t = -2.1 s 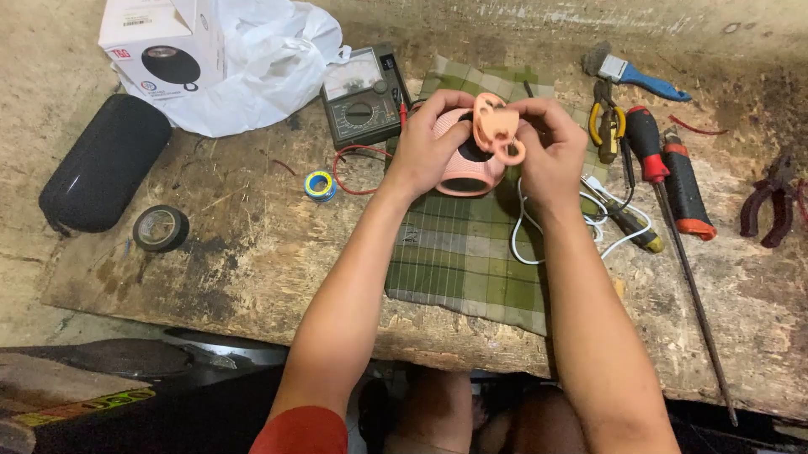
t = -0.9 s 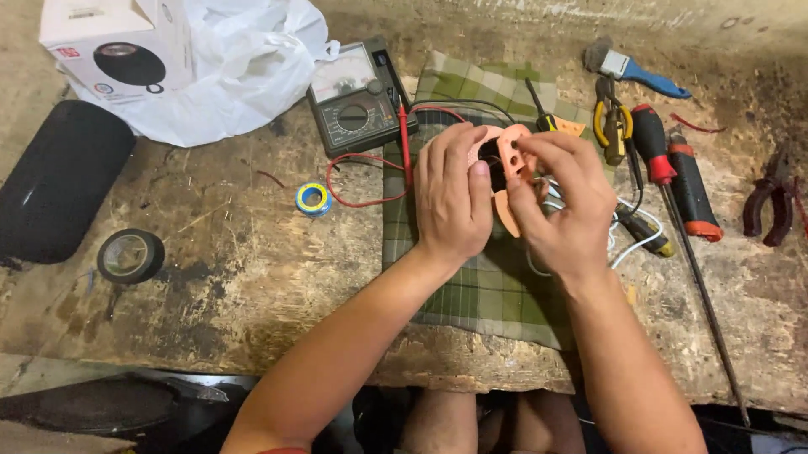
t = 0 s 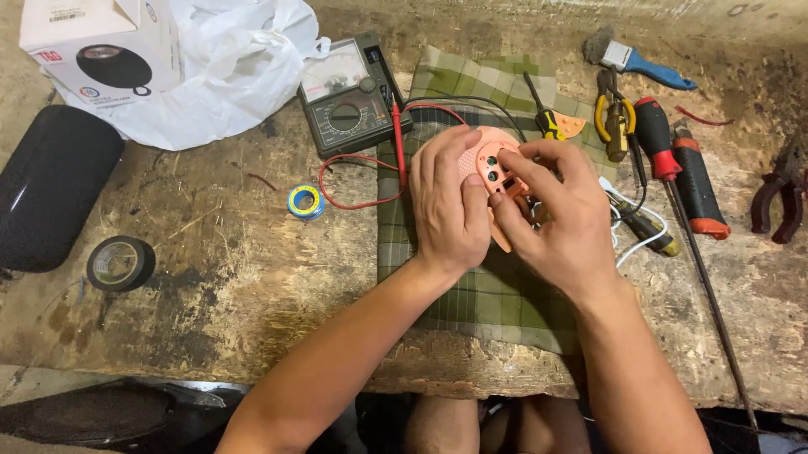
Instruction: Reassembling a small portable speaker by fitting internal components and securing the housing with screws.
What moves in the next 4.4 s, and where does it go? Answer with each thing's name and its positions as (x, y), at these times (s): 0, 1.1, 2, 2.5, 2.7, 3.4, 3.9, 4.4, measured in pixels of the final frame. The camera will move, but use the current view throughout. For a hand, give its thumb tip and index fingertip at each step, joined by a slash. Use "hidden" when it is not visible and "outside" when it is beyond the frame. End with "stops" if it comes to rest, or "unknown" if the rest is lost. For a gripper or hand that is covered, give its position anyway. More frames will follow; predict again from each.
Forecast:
pink button panel with loop: (501, 174) (506, 175) (498, 170) (507, 157) (505, 155) (501, 161) (498, 171) (500, 174)
left hand: (473, 176)/(479, 136) (489, 170)/(479, 136) (464, 160)/(463, 131) (476, 167)/(465, 131) (478, 169)/(463, 131) (453, 157)/(467, 132) (452, 156)/(468, 132) (474, 160)/(468, 133)
right hand: (497, 188)/(504, 153) (495, 195)/(507, 150) (489, 198)/(512, 143) (509, 178)/(521, 135) (507, 180)/(523, 135) (499, 187)/(525, 127) (497, 196)/(514, 140) (497, 199)/(514, 146)

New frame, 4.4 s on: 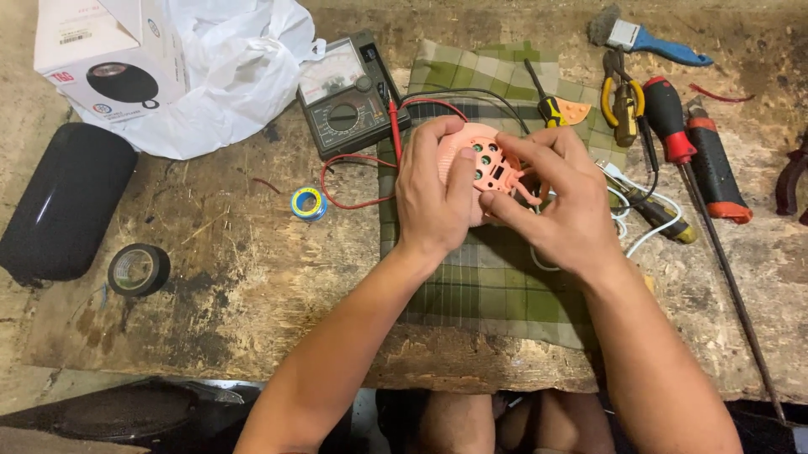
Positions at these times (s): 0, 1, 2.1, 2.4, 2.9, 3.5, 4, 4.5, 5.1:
round pink speaker housing: (472, 173) (475, 170) (483, 172) (481, 173) (481, 169) (491, 174) (476, 172) stops
pink button panel with loop: (492, 166) (507, 143) (523, 149) (521, 147) (511, 139) (502, 143) (511, 143) (511, 141) (506, 129)
left hand: (466, 154)/(458, 127) (449, 147)/(457, 124) (463, 152)/(465, 126) (462, 153)/(465, 126) (464, 158)/(475, 123) (495, 176)/(492, 108) (498, 186)/(475, 90) (489, 187)/(472, 90) (495, 185)/(474, 89)
right hand: (491, 192)/(505, 137) (503, 171)/(525, 120) (550, 143)/(535, 118) (550, 145)/(537, 111) (519, 166)/(524, 113) (534, 154)/(559, 108) (507, 166)/(531, 116) (509, 163)/(531, 113) (529, 145)/(537, 108)

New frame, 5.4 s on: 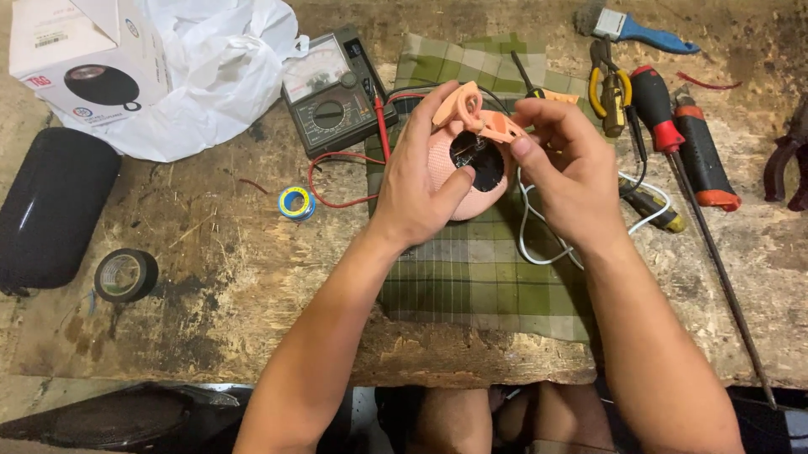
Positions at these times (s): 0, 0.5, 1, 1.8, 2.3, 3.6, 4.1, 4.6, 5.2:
pink button panel with loop: (491, 124) (490, 125) (488, 140) (486, 135) (474, 156) (479, 164) stops
left hand: (465, 171)/(454, 85) (475, 164)/(448, 88) (488, 166)/(451, 88) (441, 128)/(437, 122) (414, 131)/(415, 99) (412, 130)/(428, 107) (414, 135)/(429, 111) (468, 162)/(448, 105) (454, 151)/(453, 114)
right hand: (518, 139)/(520, 109) (504, 146)/(512, 109) (486, 166)/(513, 116) (493, 154)/(512, 108) (473, 179)/(494, 128) (480, 193)/(492, 141) (476, 197)/(489, 141) (479, 193)/(493, 137) (476, 203)/(495, 145)

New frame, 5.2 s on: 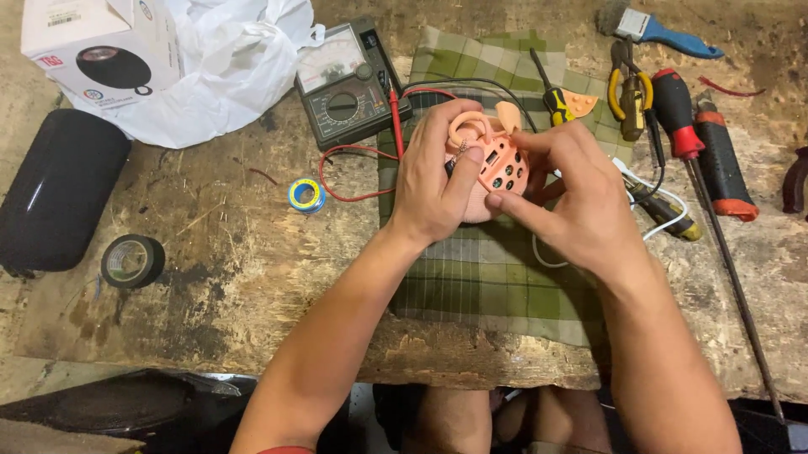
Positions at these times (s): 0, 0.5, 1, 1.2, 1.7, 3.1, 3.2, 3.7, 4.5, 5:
pink button panel with loop: (499, 164) (503, 166) (511, 163) (509, 155) (504, 166) (502, 167) (502, 166) (503, 165) (520, 131) (496, 107)
left hand: (474, 148)/(474, 110) (477, 154)/(476, 114) (477, 151)/(475, 111) (472, 149)/(473, 109) (475, 152)/(472, 107) (466, 152)/(474, 109) (467, 154)/(473, 109) (468, 151)/(473, 108) (495, 156)/(482, 87) (476, 126)/(480, 104)
right hand: (492, 202)/(515, 144) (495, 199)/(515, 141) (510, 186)/(519, 137) (516, 180)/(519, 133) (496, 196)/(522, 147) (494, 198)/(516, 146) (494, 200)/(516, 148) (493, 202)/(523, 142) (531, 150)/(570, 103) (504, 157)/(504, 135)

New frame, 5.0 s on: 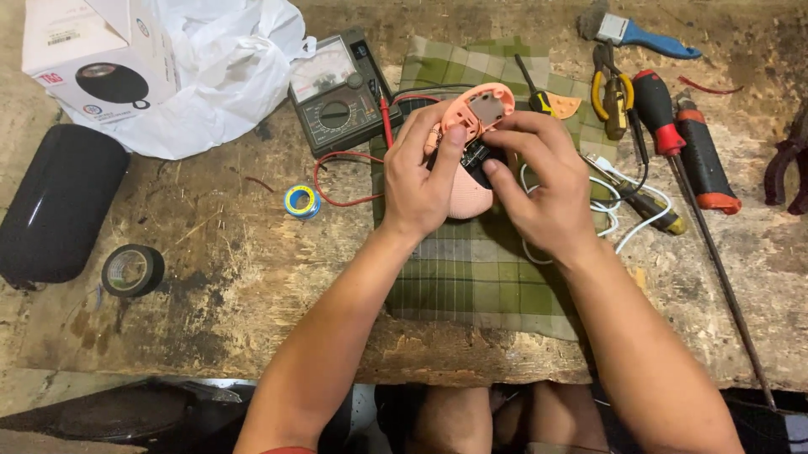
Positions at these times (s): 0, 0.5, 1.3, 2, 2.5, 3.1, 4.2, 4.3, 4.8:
pink button panel with loop: (477, 111) (460, 107) (454, 105) (453, 105) (450, 107) (470, 96) (478, 124) (477, 130) (475, 132)
small green circuit board: (475, 156) (478, 161) (479, 157) (476, 171) (477, 174) (483, 144) (492, 152) stops
left hand: (459, 129)/(463, 108) (437, 121)/(448, 110) (430, 119)/(442, 109) (431, 119)/(442, 110) (426, 123)/(430, 105) (448, 127)/(418, 81) (467, 133)/(458, 81) (462, 131)/(455, 82) (456, 129)/(454, 78)
right hand: (488, 158)/(486, 137) (499, 155)/(482, 146) (508, 150)/(509, 128) (477, 192)/(490, 183) (480, 183)/(481, 132) (492, 139)/(500, 122) (504, 150)/(502, 122) (506, 149)/(507, 134) (505, 145)/(508, 132)

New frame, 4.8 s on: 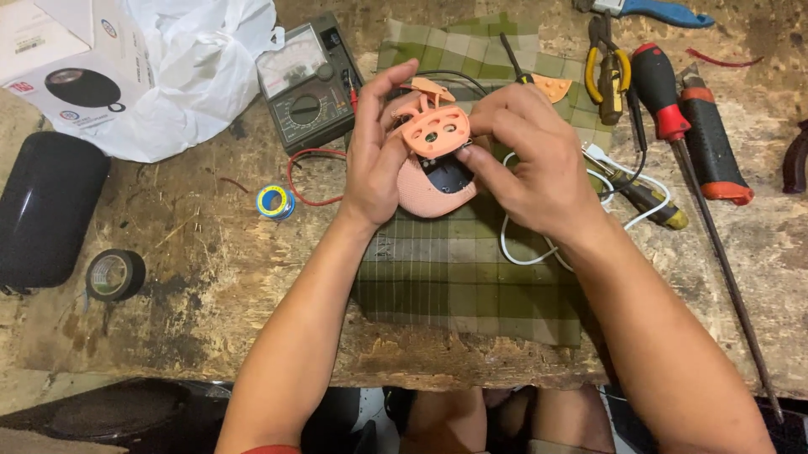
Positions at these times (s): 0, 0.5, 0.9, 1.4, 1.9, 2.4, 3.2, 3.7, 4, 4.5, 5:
pink button panel with loop: (434, 129) (435, 126) (433, 115) (439, 111) (437, 111) (440, 111) (437, 111) (439, 110) (437, 107) (437, 130) (428, 129)
small green circuit board: (444, 158) (443, 156) (443, 146) (445, 142) (442, 144) (448, 140) (447, 142) (447, 137) (448, 137) hidden hidden
left hand: (412, 126)/(407, 69) (410, 131)/(413, 73) (412, 124)/(411, 73) (412, 123)/(411, 71) (412, 120)/(410, 73) (431, 143)/(411, 71) (432, 142)/(416, 71) (430, 136)/(413, 72) (429, 133)/(410, 72) (439, 139)/(416, 91) (423, 139)/(408, 79)
right hand: (458, 145)/(463, 130) (454, 143)/(458, 130) (459, 132)/(461, 125) (465, 133)/(472, 130) (463, 132)/(469, 131) (469, 128)/(462, 122) (459, 128)/(464, 123) (459, 126)/(457, 112) (497, 101)/(489, 96) (461, 145)/(455, 83) (435, 175)/(434, 116)

